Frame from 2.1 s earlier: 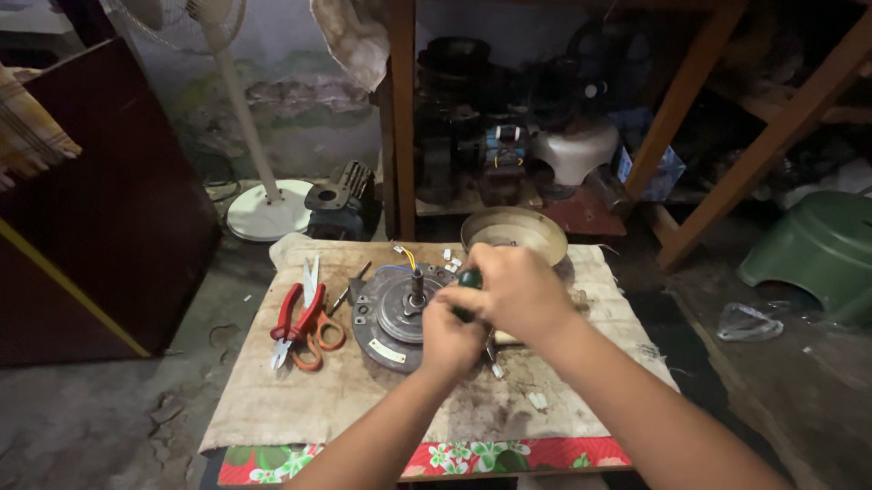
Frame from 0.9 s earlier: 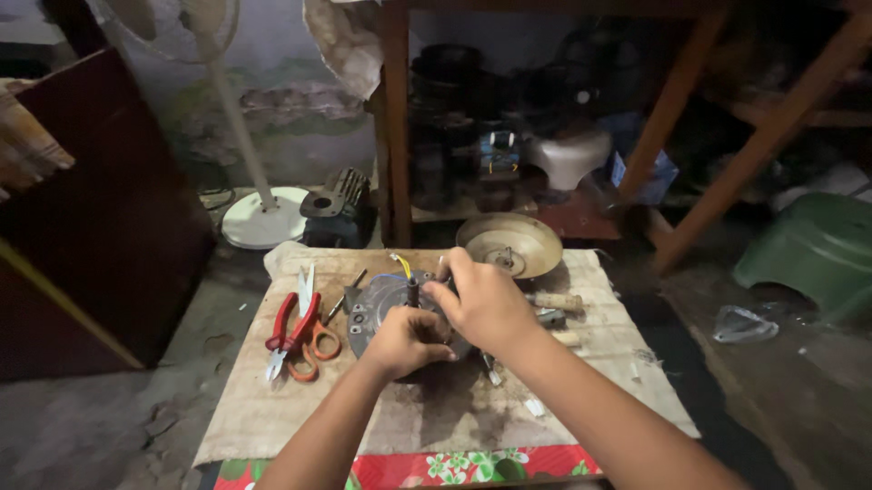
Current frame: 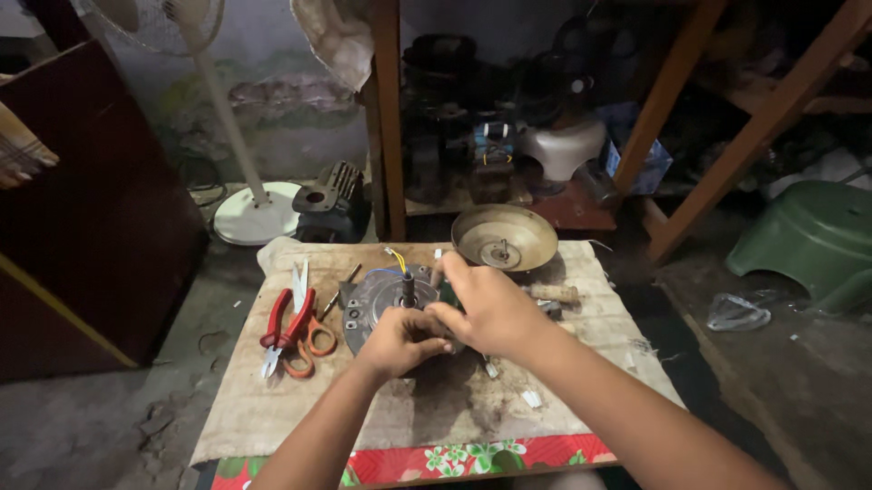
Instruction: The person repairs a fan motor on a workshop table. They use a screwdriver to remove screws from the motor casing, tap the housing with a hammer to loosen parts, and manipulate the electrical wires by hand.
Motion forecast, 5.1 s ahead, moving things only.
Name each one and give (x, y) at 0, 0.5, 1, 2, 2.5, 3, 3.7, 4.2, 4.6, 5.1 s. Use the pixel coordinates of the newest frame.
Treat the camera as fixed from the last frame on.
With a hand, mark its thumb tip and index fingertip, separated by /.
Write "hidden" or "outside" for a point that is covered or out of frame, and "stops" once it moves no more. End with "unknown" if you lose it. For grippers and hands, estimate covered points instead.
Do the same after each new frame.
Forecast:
round grey fan motor: (398, 316) (398, 317) (398, 319) (410, 321) stops
green-handled screwdriver: (447, 301) (445, 302) (441, 304) (455, 306) (462, 307) (465, 310) (469, 314) (482, 314) (483, 311) hidden
left hand: (447, 347)/(449, 341) (444, 348)/(441, 344) (448, 351)/(446, 342) (434, 315)/(402, 280) stops
right hand: (433, 311)/(440, 280) (433, 317)/(439, 282) (449, 233)/(438, 267) (437, 255)/(447, 286) (460, 273)/(474, 305) (455, 264)/(468, 296) (473, 259)/(483, 291) (507, 248)/(514, 279) (512, 246)/(518, 276) (426, 270)/(436, 301)

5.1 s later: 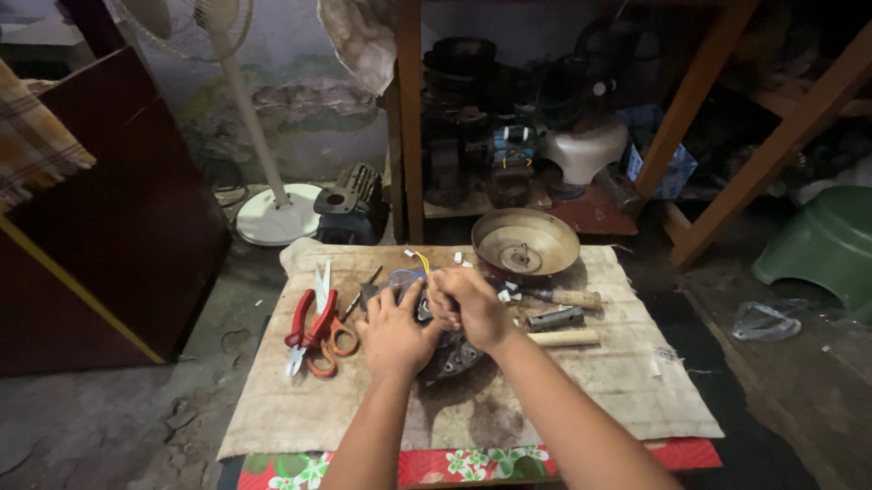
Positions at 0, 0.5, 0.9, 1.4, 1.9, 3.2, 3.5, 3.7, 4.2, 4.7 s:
green-handled screwdriver: hidden hidden hidden (364, 291) (379, 348) (415, 307) stops
left hand: (448, 318)/(417, 281) (447, 314)/(414, 281) (445, 324)/(416, 275) (378, 300)/(361, 291) (389, 365)/(373, 362) (404, 356)/(413, 351) (400, 353)/(407, 347) (400, 356)/(402, 353) (399, 359)/(407, 351) (415, 309)/(413, 278)
right hand: (446, 274)/(456, 305) (451, 259)/(455, 294) (464, 253)/(457, 286) (431, 376)/(430, 315) (507, 325)/(493, 320) (397, 306)/(409, 282) (394, 305)/(407, 279) (392, 310)/(399, 279) (397, 325)/(391, 296) (396, 323)/(375, 280)

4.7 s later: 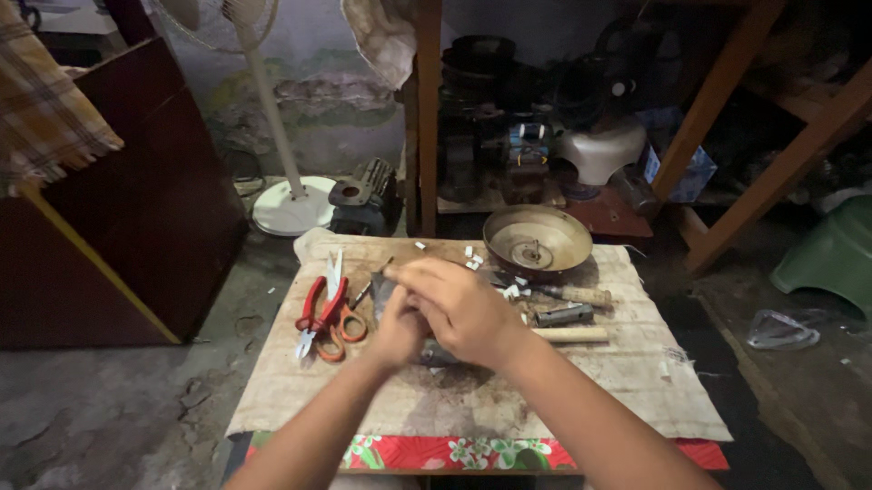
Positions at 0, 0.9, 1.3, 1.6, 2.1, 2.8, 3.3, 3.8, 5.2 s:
left hand: (430, 295)/(429, 266) (447, 299)/(438, 271) (407, 260)/(415, 263) (393, 256)/(412, 273) (431, 252)/(435, 293) (409, 247)/(410, 287) (477, 279)/(456, 298) (405, 247)/(421, 268) (421, 253)/(410, 291)
right hand: (412, 304)/(394, 260) (416, 285)/(416, 267) (451, 286)/(465, 264) (449, 295)/(453, 276) (434, 310)/(455, 275) (426, 312)/(452, 279) (439, 311)/(457, 274) (431, 309)/(453, 278) (430, 309)/(451, 278)

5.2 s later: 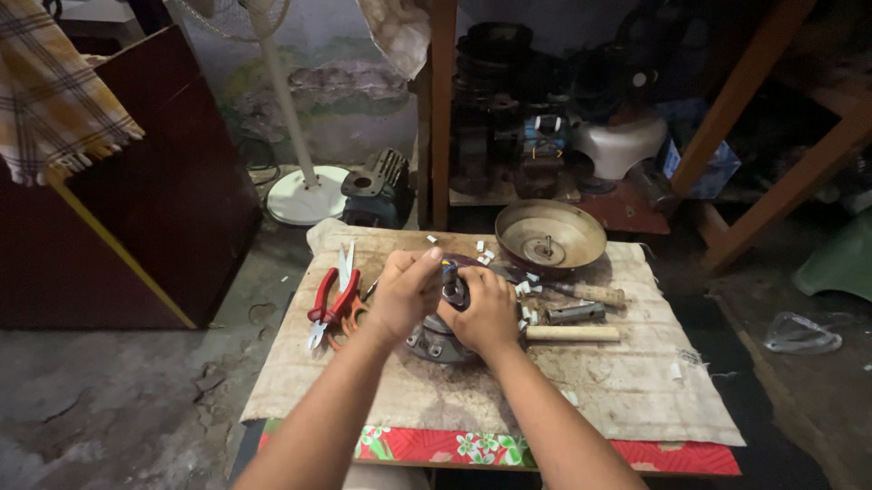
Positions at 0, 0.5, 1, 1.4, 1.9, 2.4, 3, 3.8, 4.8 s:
round grey fan motor: (447, 310) (449, 310) (453, 309) (452, 306) (453, 307) (451, 308) (454, 307) (455, 311) (472, 307)
left hand: (431, 246)/(420, 285) (423, 239)/(442, 273) (433, 244)/(419, 284) (423, 246)/(446, 265) (435, 237)/(433, 270) (458, 256)/(437, 283) (437, 242)/(454, 272) (439, 246)/(426, 276) (503, 208)/(484, 217)
right hand: (439, 303)/(461, 272) (446, 301)/(463, 272) (441, 302)/(464, 271) (449, 299)/(463, 270) (437, 299)/(464, 271) (445, 303)/(467, 270) (451, 299)/(466, 272) (441, 301)/(464, 274) (548, 275)/(551, 267)

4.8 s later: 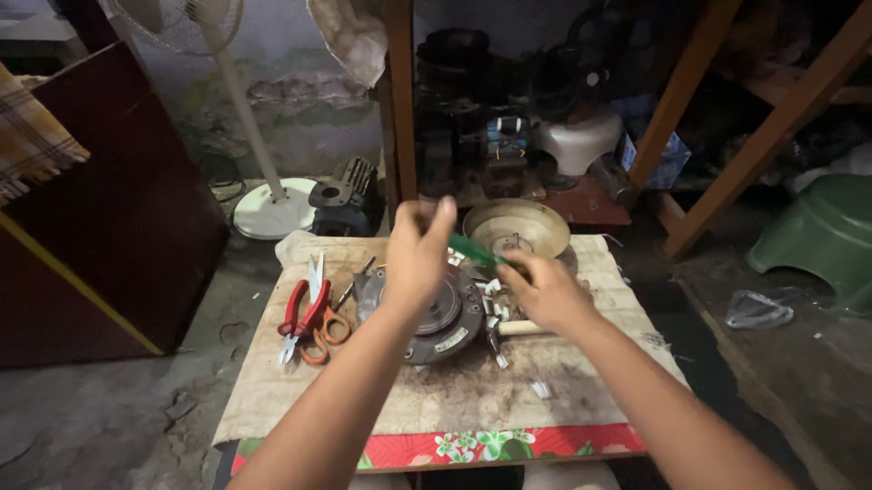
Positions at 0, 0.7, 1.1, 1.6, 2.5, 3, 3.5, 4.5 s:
round grey fan motor: (429, 312) (431, 308) (448, 307) (430, 316) (365, 290) (358, 288) (360, 293) (357, 296)
green-handled screwdriver: (493, 261) (516, 283) stops
wooden-handled hammer: (527, 327) (529, 324) (539, 324) (529, 323) (524, 316) (524, 314) (510, 290) (480, 338)
left hand: (450, 211)/(435, 221) (451, 281)/(403, 264) (448, 266)/(414, 266) (410, 272)/(401, 288) (335, 267)/(356, 258) (343, 269)/(365, 260) stops
right hand: (503, 272)/(507, 264) (504, 329)/(504, 311) (510, 333)/(509, 310) (506, 331)/(508, 306) (507, 331)/(508, 311) (507, 328)/(507, 309) (500, 279)/(503, 294) (453, 339)/(458, 324)

